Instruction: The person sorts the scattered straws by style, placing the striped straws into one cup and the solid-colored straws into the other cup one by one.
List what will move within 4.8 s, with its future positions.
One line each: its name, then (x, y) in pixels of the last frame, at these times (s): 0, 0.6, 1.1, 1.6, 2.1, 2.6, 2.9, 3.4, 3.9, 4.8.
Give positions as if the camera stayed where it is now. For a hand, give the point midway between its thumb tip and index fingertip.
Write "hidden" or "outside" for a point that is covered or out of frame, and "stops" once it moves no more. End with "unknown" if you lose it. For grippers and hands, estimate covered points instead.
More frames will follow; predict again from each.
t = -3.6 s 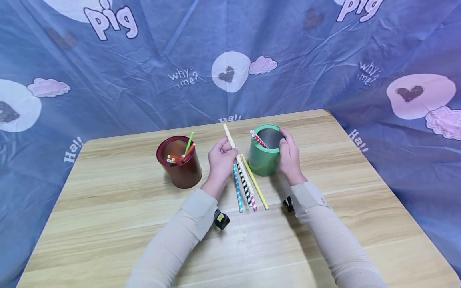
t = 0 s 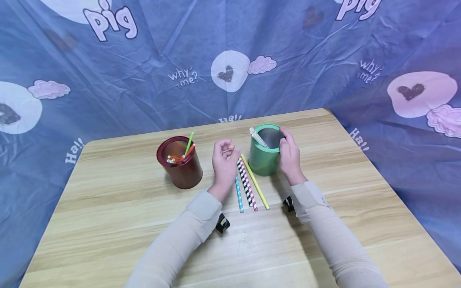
blue polka-dot straw: (238, 184) (238, 184) (238, 184) (238, 184) (235, 183) (233, 180) (233, 180) (237, 173) (239, 163) (236, 144)
left hand: (239, 145) (238, 164) (238, 167) (238, 167) (237, 167) (233, 165) (232, 164) (234, 158) (236, 148) (227, 134)

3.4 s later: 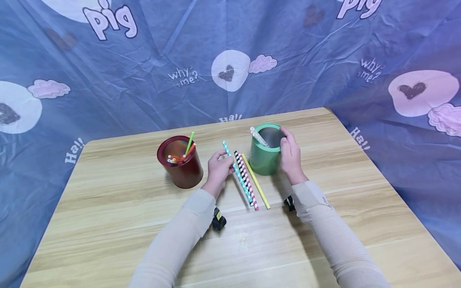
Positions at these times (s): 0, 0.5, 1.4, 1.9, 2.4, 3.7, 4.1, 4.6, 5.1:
blue polka-dot straw: (238, 173) (240, 162) (237, 144) (232, 137) (234, 134) (270, 144) stops
left hand: (235, 157) (236, 147) (228, 133) (222, 131) (227, 128) (242, 138) (240, 148) (238, 159) (243, 166)

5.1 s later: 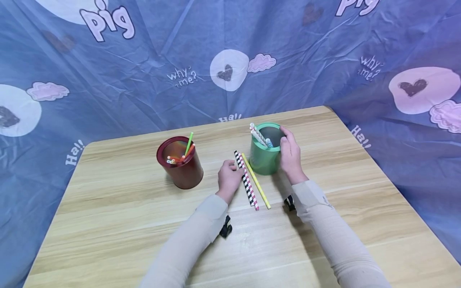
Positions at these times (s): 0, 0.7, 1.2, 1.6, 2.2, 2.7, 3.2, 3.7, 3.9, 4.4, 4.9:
black-and-white striped straw: (244, 178) (244, 179) (245, 179) (243, 178) (242, 176) (242, 171) (244, 161) (245, 152) (245, 148) (239, 134) (234, 126)
left hand: (243, 166) (246, 165) (245, 165) (245, 165) (243, 163) (241, 157) (243, 147) (243, 138) (241, 134) (234, 122) (229, 116)

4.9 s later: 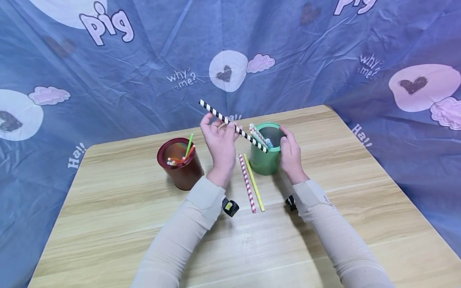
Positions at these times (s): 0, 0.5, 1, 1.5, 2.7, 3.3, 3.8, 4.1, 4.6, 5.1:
black-and-white striped straw: (233, 126) (235, 126) (246, 131) (256, 141) (269, 143) stops
pink-and-white striped straw: (247, 183) (247, 183) (247, 183) (247, 183) (247, 183) (247, 183) (245, 185) (243, 186) (242, 184) (237, 179)
left hand: (228, 117) (233, 119) (244, 127) (251, 135) (246, 162) (248, 170) (248, 175) (248, 174) (247, 170) (242, 169)

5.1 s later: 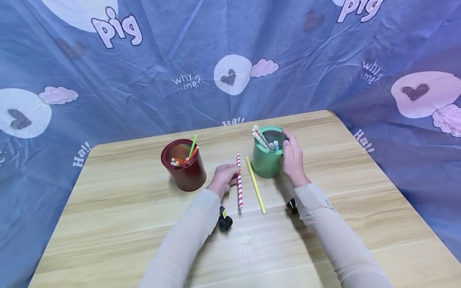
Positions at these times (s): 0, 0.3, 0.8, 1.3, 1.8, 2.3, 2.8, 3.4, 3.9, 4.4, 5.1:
pink-and-white striped straw: (239, 181) (239, 179) (240, 170) (242, 165) (246, 158) (247, 150) (246, 139) (243, 129) (250, 131) (260, 140) (263, 142)
left hand: (244, 171) (243, 169) (244, 159) (245, 152) (250, 145) (250, 137) (246, 129) (242, 122) (248, 126) (252, 131) (258, 136)

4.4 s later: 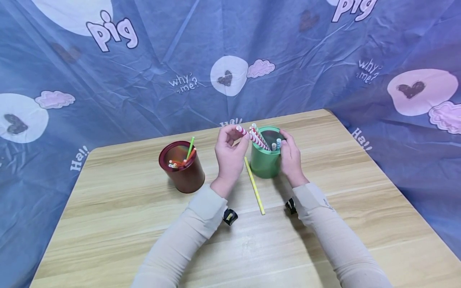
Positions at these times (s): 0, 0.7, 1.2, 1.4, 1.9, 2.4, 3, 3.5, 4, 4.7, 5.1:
solid yellow straw: (254, 186) (254, 186) (254, 186) (254, 186) (254, 186) (254, 186) (254, 186) (256, 185) (255, 188) (250, 182) (245, 178)
left hand: (248, 131) (255, 136) (262, 142) (261, 145) (255, 158) (252, 167) (256, 171) (255, 172) (254, 172) (251, 173) (246, 170)

